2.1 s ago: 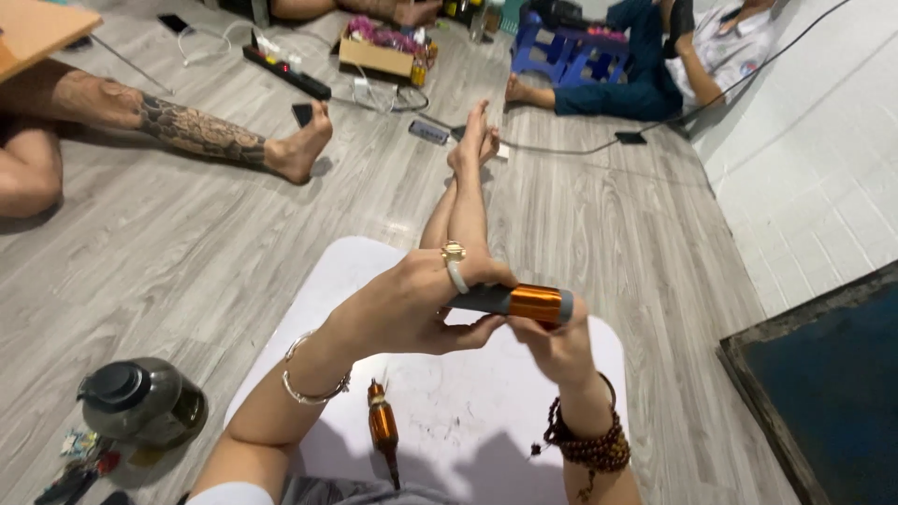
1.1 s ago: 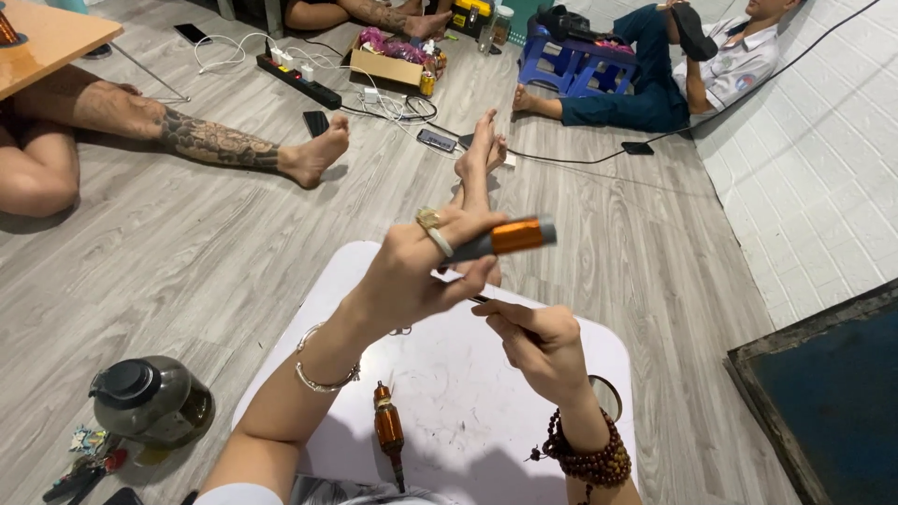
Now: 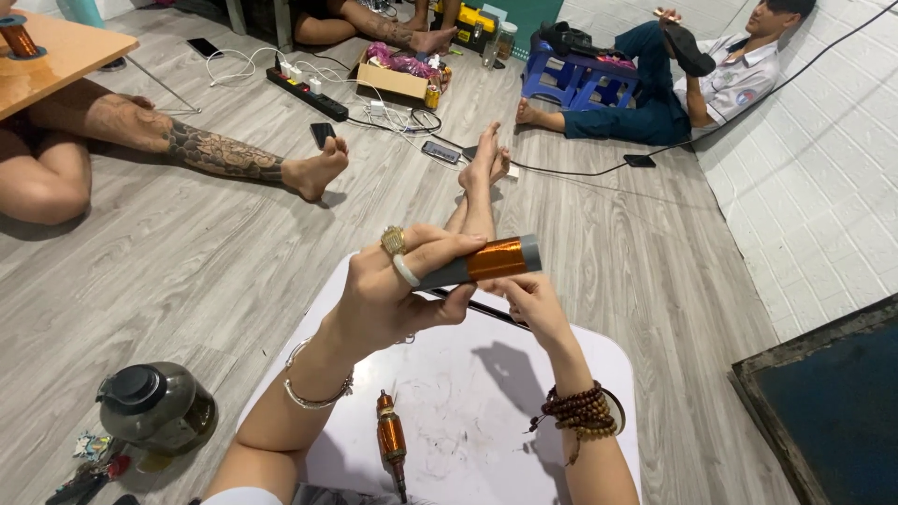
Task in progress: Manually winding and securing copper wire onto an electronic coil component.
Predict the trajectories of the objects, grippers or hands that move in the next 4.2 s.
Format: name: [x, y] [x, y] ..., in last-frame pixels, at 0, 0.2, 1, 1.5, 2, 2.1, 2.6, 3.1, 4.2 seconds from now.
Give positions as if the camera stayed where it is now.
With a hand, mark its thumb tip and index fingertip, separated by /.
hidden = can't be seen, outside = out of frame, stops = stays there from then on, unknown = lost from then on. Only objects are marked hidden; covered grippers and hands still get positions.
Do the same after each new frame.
gray tube wound with copper wire: [470, 265] [489, 276] [528, 313] [534, 315] [543, 314] [545, 315] [545, 313] [545, 314] [549, 322]
left hand: [473, 279]/[476, 243] [482, 288]/[496, 259] [520, 332]/[543, 293] [517, 321]/[543, 288] [522, 297]/[549, 287] [527, 300]/[550, 292] [528, 294]/[545, 290] [527, 286]/[542, 291] [541, 323]/[561, 301]
right hand: [497, 280]/[492, 294] [525, 287]/[517, 263] [527, 336]/[551, 284] [532, 335]/[551, 289] [538, 315]/[550, 285] [540, 314]/[552, 284] [539, 312]/[557, 285] [537, 313]/[559, 291] [552, 315]/[586, 334]

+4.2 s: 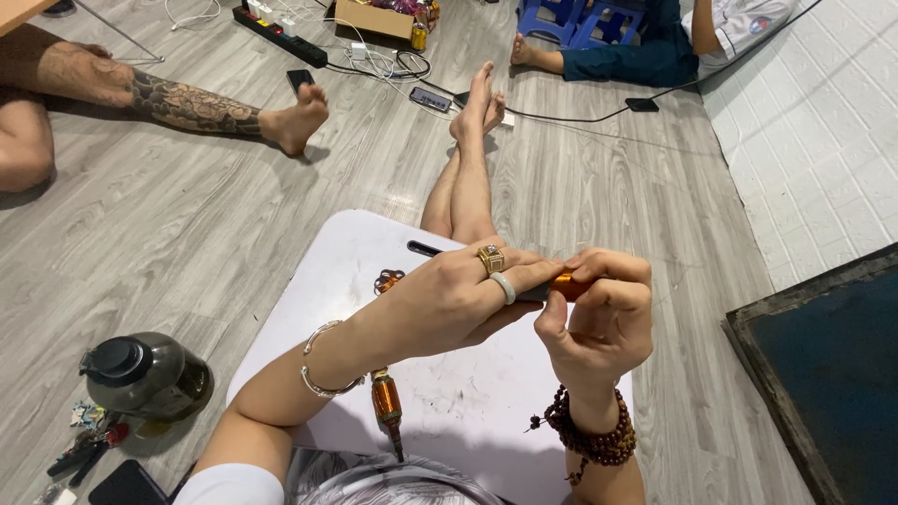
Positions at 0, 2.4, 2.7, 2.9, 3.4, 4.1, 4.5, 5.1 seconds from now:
gray tube wound with copper wire: [546, 289] [517, 253] [517, 254] [517, 264] [521, 280] [500, 225] [510, 237] [535, 293]
left hand: [537, 291]/[559, 267] [509, 266]/[527, 236] [505, 266]/[524, 235] [507, 275]/[527, 245] [509, 303]/[534, 258] [514, 258]/[514, 208] [516, 260]/[516, 219] [514, 293]/[526, 279]

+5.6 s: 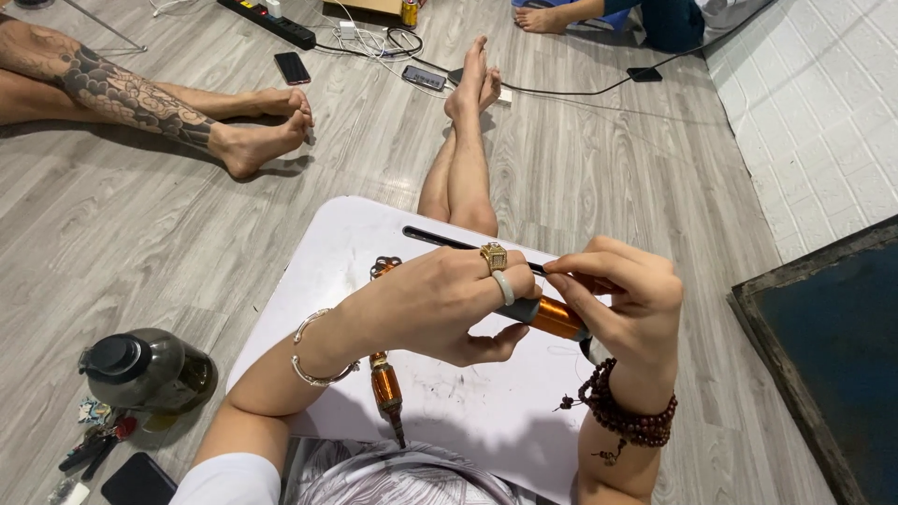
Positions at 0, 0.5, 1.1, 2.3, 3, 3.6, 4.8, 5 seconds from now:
gray tube wound with copper wire: [536, 311] [536, 318] [534, 304] [456, 178] [453, 198] [438, 185] [388, 167] [374, 153]
left hand: [518, 322]/[525, 298] [514, 324]/[532, 301] [517, 310]/[526, 295] [456, 204]/[457, 164] [447, 221]/[449, 181] [434, 202]/[433, 160] [388, 191]/[376, 140] [374, 179]/[364, 127]
right hand: [551, 272]/[549, 275] [538, 268]/[535, 273] [530, 279]/[529, 280] [522, 247]/[506, 252] [500, 237]/[491, 241] [496, 230]/[488, 231] [516, 224]/[513, 227] [517, 224]/[513, 225]

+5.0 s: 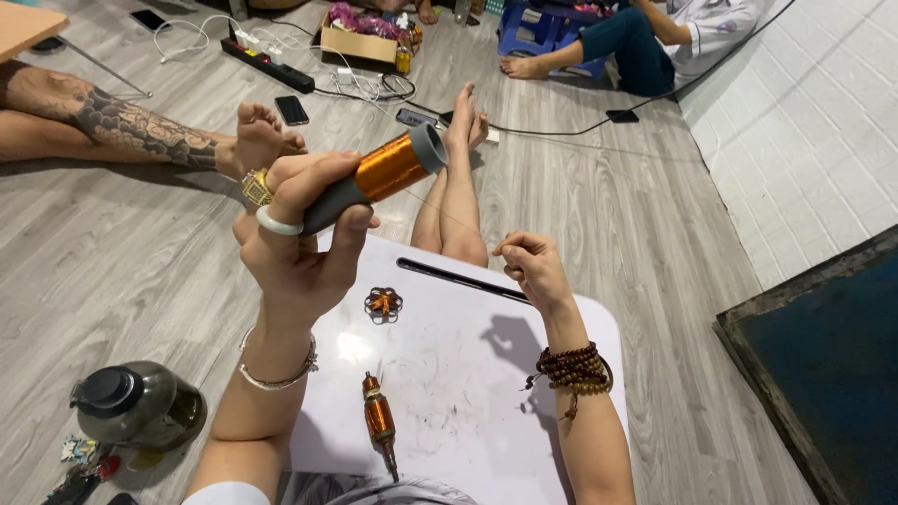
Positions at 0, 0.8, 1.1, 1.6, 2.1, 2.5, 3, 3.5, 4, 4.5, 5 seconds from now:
gray tube wound with copper wire: [362, 181] [386, 181] [370, 154] [292, 133] [372, 169] [388, 200] [370, 209] [345, 213] [309, 197] [206, 204] [421, 200]
left hand: [362, 204]/[353, 158] [388, 194]/[385, 154] [378, 167]/[366, 127] [312, 155]/[284, 110] [382, 188]/[359, 156] [392, 218]/[377, 186] [379, 236]/[363, 194] [363, 243]/[333, 194] [321, 219]/[287, 189] [215, 248]/[167, 194] [418, 217]/[413, 176]
right hand: [501, 249]/[498, 250] [572, 248]/[528, 233] [550, 269]/[531, 264] [508, 251]/[503, 254] [501, 246]/[500, 247] [502, 245]/[500, 244] [516, 243]/[515, 244] [520, 243]/[520, 240] [540, 240]/[538, 240] [560, 251]/[557, 252] [604, 252]/[633, 195]

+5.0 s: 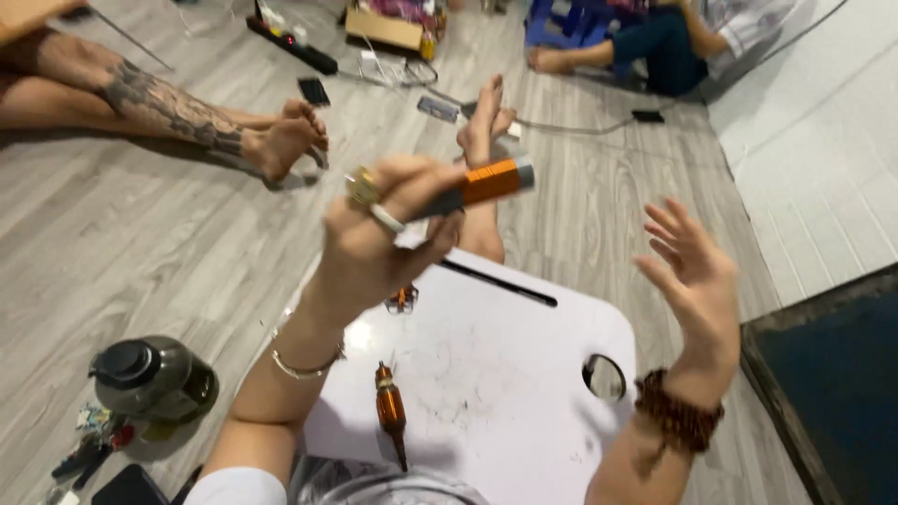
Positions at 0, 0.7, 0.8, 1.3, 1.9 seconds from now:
gray tube wound with copper wire: [462, 191] [539, 255] [541, 256] [548, 256] [548, 252]
left hand: [456, 207]/[458, 166] [522, 283]/[542, 239] [523, 283]/[545, 238] [530, 278]/[552, 236] [532, 276]/[553, 232]
right hand: [635, 258]/[670, 202] [538, 278]/[595, 215] [540, 278]/[595, 217] [543, 275]/[604, 219] [550, 270]/[608, 212]

